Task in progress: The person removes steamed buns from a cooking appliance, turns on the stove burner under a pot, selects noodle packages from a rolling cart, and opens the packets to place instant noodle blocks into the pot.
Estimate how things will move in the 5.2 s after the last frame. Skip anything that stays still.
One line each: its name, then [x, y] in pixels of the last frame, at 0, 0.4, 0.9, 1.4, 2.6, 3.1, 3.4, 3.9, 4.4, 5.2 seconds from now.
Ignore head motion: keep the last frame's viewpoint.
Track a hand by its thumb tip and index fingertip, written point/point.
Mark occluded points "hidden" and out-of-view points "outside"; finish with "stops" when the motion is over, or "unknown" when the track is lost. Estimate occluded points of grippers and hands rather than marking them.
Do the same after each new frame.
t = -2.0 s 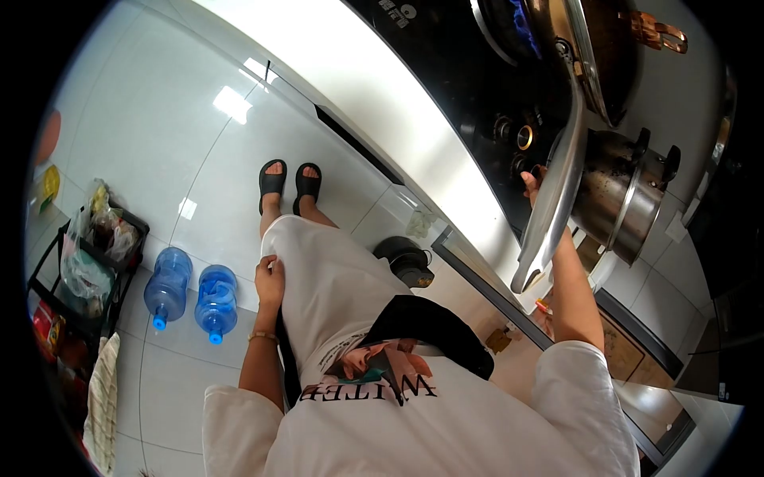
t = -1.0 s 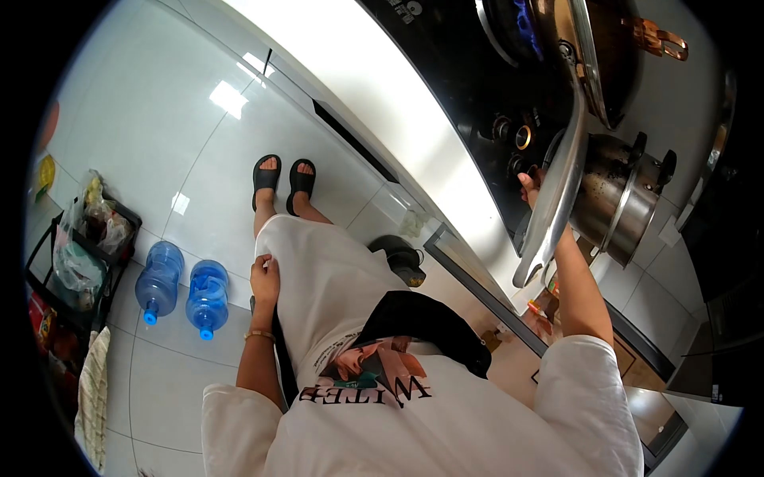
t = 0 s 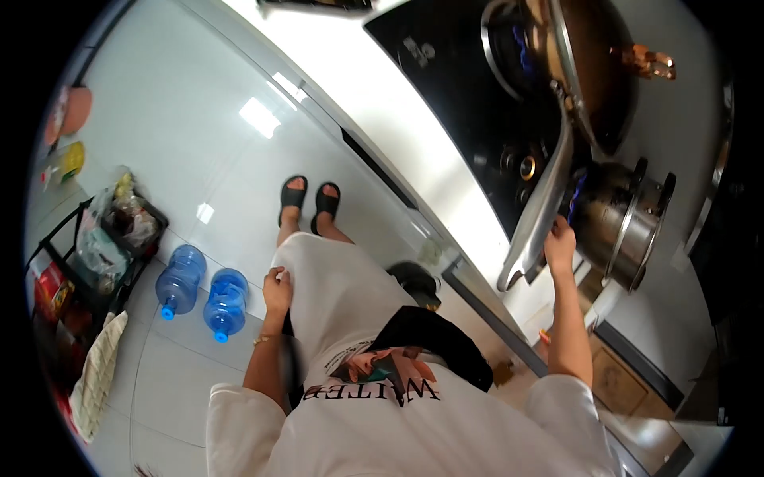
amber glass steamer lid with round knob: hidden outside outside outside hidden hidden hidden [651, 276] [655, 245] [658, 247]
right hand: [538, 219]/[551, 214] [651, 233]/[652, 210] unknown

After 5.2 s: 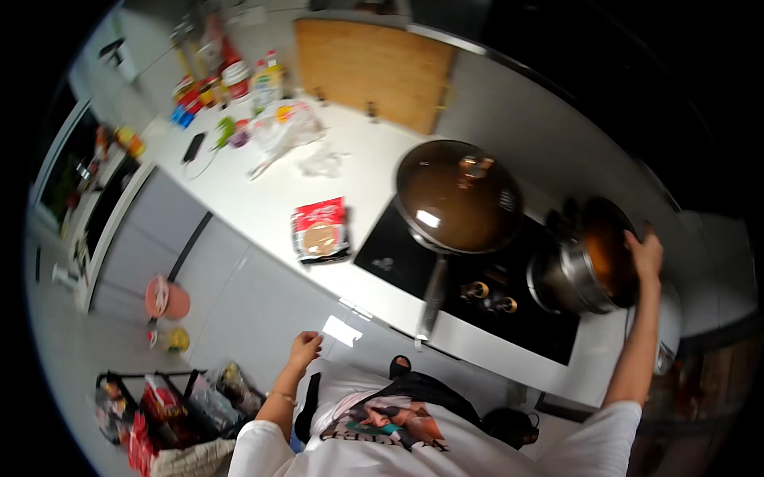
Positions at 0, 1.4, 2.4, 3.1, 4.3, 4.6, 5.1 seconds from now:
red and white noodle packet: [320, 230] [309, 169] hidden hidden hidden hidden hidden
red and white noodle packet: hidden hidden [150, 400] [146, 412] [192, 381] [192, 380] [197, 386]
red and white noodle packet: hidden hidden hidden hidden [174, 438] [178, 426] [189, 422]
left hand: [320, 337]/[318, 336] [169, 398]/[162, 401] [159, 402]/[147, 409] [154, 421]/[155, 423] [168, 441]/[174, 456] [180, 426]/[181, 439] [194, 422]/[190, 429]
right hand: [628, 232]/[644, 222] [313, 174]/[323, 162] [205, 331]/[196, 326] [216, 335]/[209, 332] [191, 378]/[192, 374] [192, 377]/[192, 373] [198, 384]/[197, 379]

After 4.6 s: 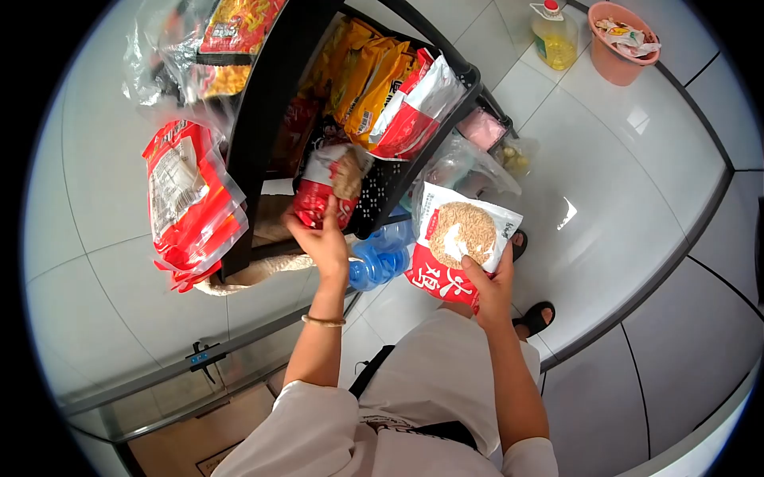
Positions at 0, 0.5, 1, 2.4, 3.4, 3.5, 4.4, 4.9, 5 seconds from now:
red and white noodle packet: [461, 246] [449, 245] [437, 240] hidden hidden hidden hidden hidden hidden
red and white noodle packet: [331, 182] [364, 184] [381, 193] hidden hidden hidden hidden hidden hidden
clear plastic bag of black noodle packets: [203, 50] [203, 50] [203, 50] [203, 50] [214, 33] [217, 34] [222, 36] [223, 31] [218, 35]
left hand: [330, 195]/[303, 195] [367, 201]/[348, 190] [341, 171]/[310, 159] [129, 348]/[153, 292] [135, 112]/[138, 92] [136, 120]/[140, 89] [130, 111]/[141, 83] [127, 115]/[138, 94] [122, 125]/[132, 104]
right hand: [465, 259]/[482, 234] [453, 258]/[470, 231] [436, 252]/[455, 228] [378, 136]/[404, 99] [88, 133]/[88, 118] unknown

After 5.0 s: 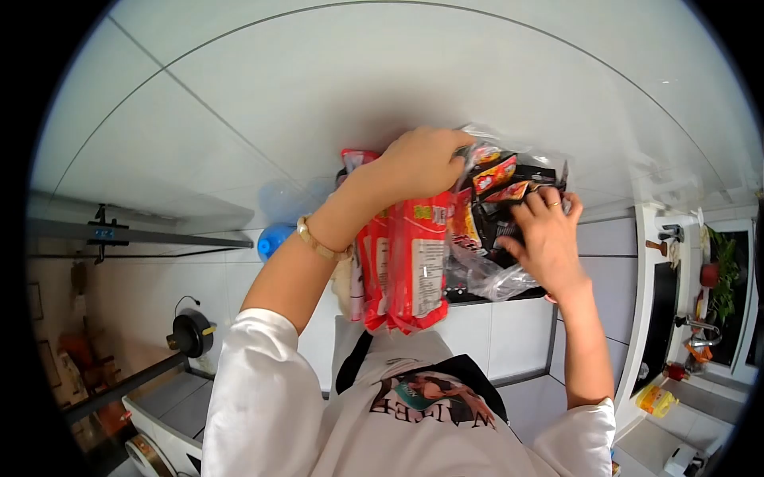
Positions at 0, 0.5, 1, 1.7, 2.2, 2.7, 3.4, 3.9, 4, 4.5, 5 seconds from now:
stack of large red food packets: [403, 256] [403, 256] [401, 256] [387, 254] [400, 258] [393, 278] outside hidden hidden hidden hidden
left hand: [454, 158]/[464, 138] [349, 229]/[320, 194] [347, 248]/[323, 211] [351, 239]/[328, 200] [354, 240]/[332, 200] [350, 245]/[333, 207] outside outside stops
right hand: [510, 238]/[519, 214] [414, 279]/[436, 226] [394, 286]/[414, 222] [373, 283]/[411, 210] [400, 272]/[447, 206] [370, 282]/[412, 227] outside/[480, 475] outside outside outside outside

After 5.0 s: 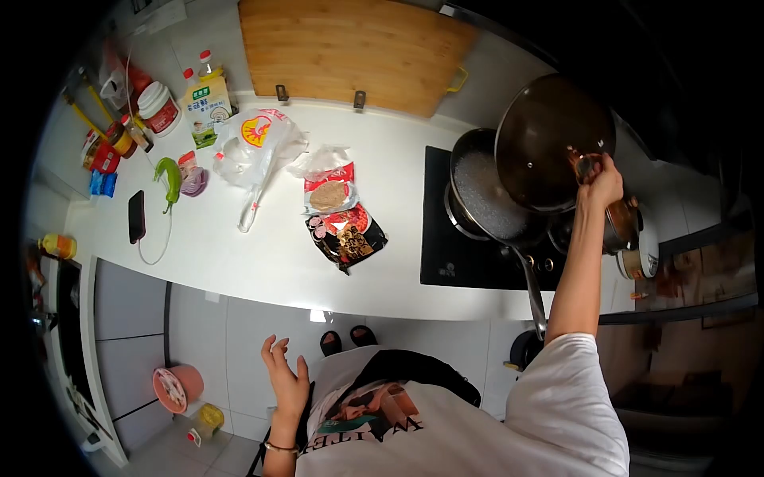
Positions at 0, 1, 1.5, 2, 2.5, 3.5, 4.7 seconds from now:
large amber wok lid with copper handle: [555, 143] [389, 120] [213, 231] [239, 231] [243, 220] stops
black and pink noodle packet: [346, 236] [346, 236] [346, 236] [346, 236] [338, 236] [330, 257] [362, 266]
left hand: [299, 360]/[287, 342] [221, 309]/[212, 294] [157, 277]/[154, 269] [167, 271]/[165, 263] [182, 265]/[182, 257] [308, 255]/[294, 255] [331, 256]/[326, 243]
right hand: [606, 152]/[605, 161] [454, 84]/[451, 91] [208, 195]/[205, 196] [222, 200]/[227, 198] [326, 220]/[359, 201] [344, 278]/[345, 278] [394, 269]/[416, 234]

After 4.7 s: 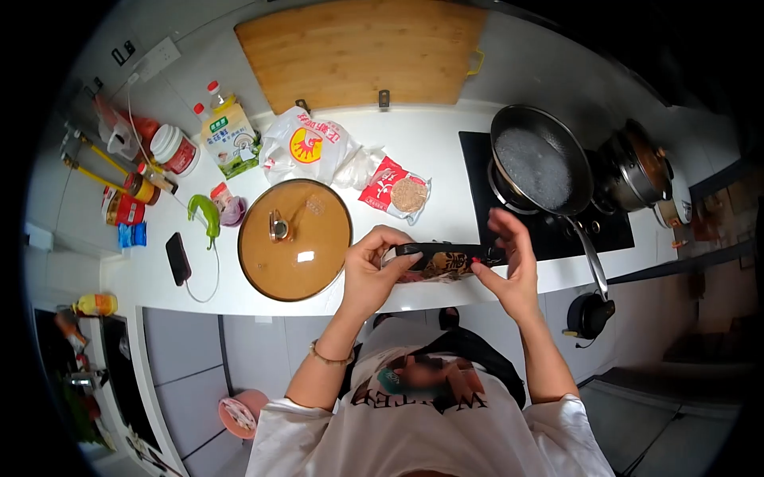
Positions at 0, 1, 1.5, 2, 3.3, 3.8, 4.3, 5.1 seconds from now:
black and pink noodle packet: [442, 261] [553, 358] [531, 385] hidden [526, 199] [511, 201] [517, 208] [517, 184]
instant noodle block: hidden hidden hidden hidden [524, 166] [509, 172] [514, 177] [560, 121]
left hand: [417, 258]/[411, 247] [569, 466]/[557, 465] outside unknown
right hand: [478, 259]/[493, 222] [610, 406]/[633, 407] [625, 452]/[636, 443] unknown

